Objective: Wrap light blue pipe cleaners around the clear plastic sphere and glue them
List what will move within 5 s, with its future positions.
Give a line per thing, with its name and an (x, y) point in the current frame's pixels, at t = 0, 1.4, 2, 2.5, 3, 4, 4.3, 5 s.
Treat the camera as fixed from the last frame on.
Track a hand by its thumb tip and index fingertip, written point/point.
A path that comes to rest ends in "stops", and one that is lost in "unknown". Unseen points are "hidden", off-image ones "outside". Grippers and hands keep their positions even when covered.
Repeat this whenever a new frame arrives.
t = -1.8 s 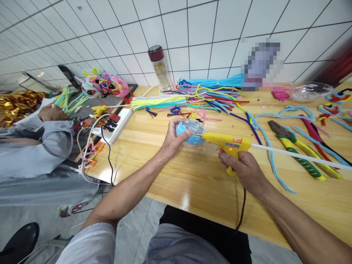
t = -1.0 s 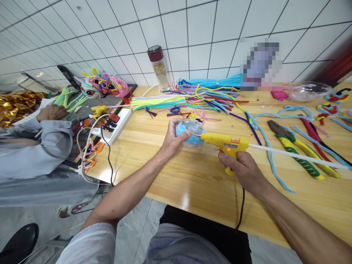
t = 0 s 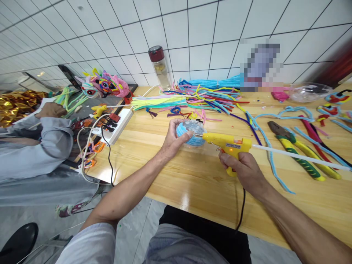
clear plastic sphere wrapped with light blue pipe cleaners: (191, 133) (51, 149) (165, 135) (218, 133) (216, 134) (213, 135) (215, 138) (218, 143)
yellow hot glue gun: (230, 145) (145, 132) stops
small black thread snips: hidden (229, 142) (229, 142) (229, 142) (229, 142) (255, 134) (240, 146) (234, 148)
left hand: (192, 132)/(183, 123) (4, 161)/(38, 146) (151, 133)/(148, 126) (219, 128)/(204, 120) unknown
right hand: (218, 155)/(226, 165) (144, 149)/(146, 151) (186, 161)/(182, 158) (316, 155)/(305, 152) (278, 142)/(272, 138) (257, 137)/(252, 133) (243, 147)/(239, 147) (237, 149)/(233, 150)

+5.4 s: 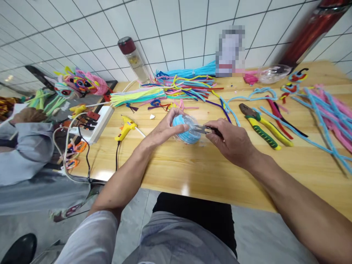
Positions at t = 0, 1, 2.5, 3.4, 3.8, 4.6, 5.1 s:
right hand: (206, 132)/(201, 126) (202, 134)/(200, 134) (204, 134)/(202, 135) stops

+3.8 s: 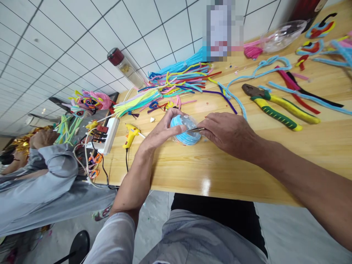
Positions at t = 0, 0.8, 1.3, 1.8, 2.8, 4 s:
clear plastic sphere wrapped with light blue pipe cleaners: (185, 130) (185, 130) (185, 129) (185, 130) (181, 120) outside
small black thread snips: (198, 130) (198, 129) (199, 129) (199, 129) (209, 116) (171, 127)
left hand: (186, 128)/(182, 116) (186, 128)/(182, 117) (185, 127)/(182, 117) (185, 128)/(182, 117) (178, 116)/(173, 110) unknown
right hand: (202, 128)/(201, 131) (202, 130)/(201, 131) (201, 130)/(202, 132) (201, 130)/(201, 132) (209, 121)/(206, 117) (124, 2)/outside

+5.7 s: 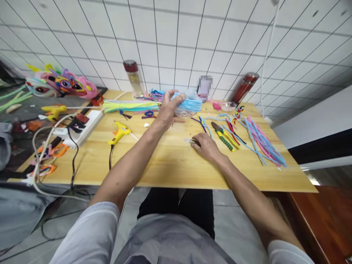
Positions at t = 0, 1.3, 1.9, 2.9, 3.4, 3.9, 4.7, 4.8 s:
clear plastic sphere wrapped with light blue pipe cleaners: (187, 105) (182, 139) (183, 139) (183, 140) (183, 140) (183, 139) (181, 138) (180, 134)
left hand: (185, 93)/(177, 94) (185, 137)/(182, 131) (185, 137)/(182, 132) (185, 137)/(183, 133) (185, 137)/(182, 133) (185, 137)/(182, 133) (183, 135)/(180, 130) (180, 129)/(176, 126)

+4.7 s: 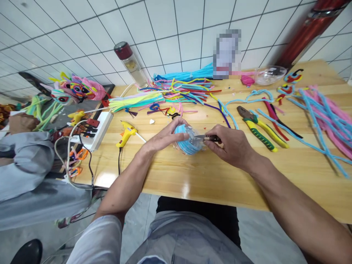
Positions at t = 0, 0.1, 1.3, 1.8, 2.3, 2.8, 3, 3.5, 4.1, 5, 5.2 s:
clear plastic sphere wrapped with light blue pipe cleaners: (188, 139) (186, 133) (137, 55) (174, 53) (177, 60) (180, 71) (180, 63) (177, 63) (178, 59) (182, 61) (183, 60)
left hand: (189, 135)/(187, 127) (184, 128)/(182, 121) unknown
right hand: (205, 140)/(205, 138) (206, 136)/(207, 134) (164, 124)/(201, 7) (189, 117)/(200, 29) (177, 102)/(194, 46) (176, 91)/(190, 66) (175, 90)/(190, 59) (169, 91)/(194, 47) (175, 83)/(197, 44) (174, 82)/(197, 41) (174, 84)/(199, 39)

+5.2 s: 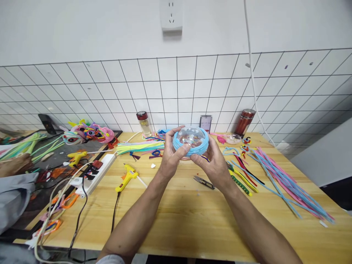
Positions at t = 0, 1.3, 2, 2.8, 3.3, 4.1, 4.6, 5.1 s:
left hand: (188, 145)/(180, 129) (203, 158)/(184, 133) (194, 147)/(181, 132) (200, 154)/(186, 133) (197, 154)/(186, 133) (199, 152)/(185, 133) (192, 146)/(180, 130) (195, 149)/(181, 132)
right hand: (189, 153)/(196, 132) (199, 147)/(202, 129) (200, 148)/(198, 129) stops

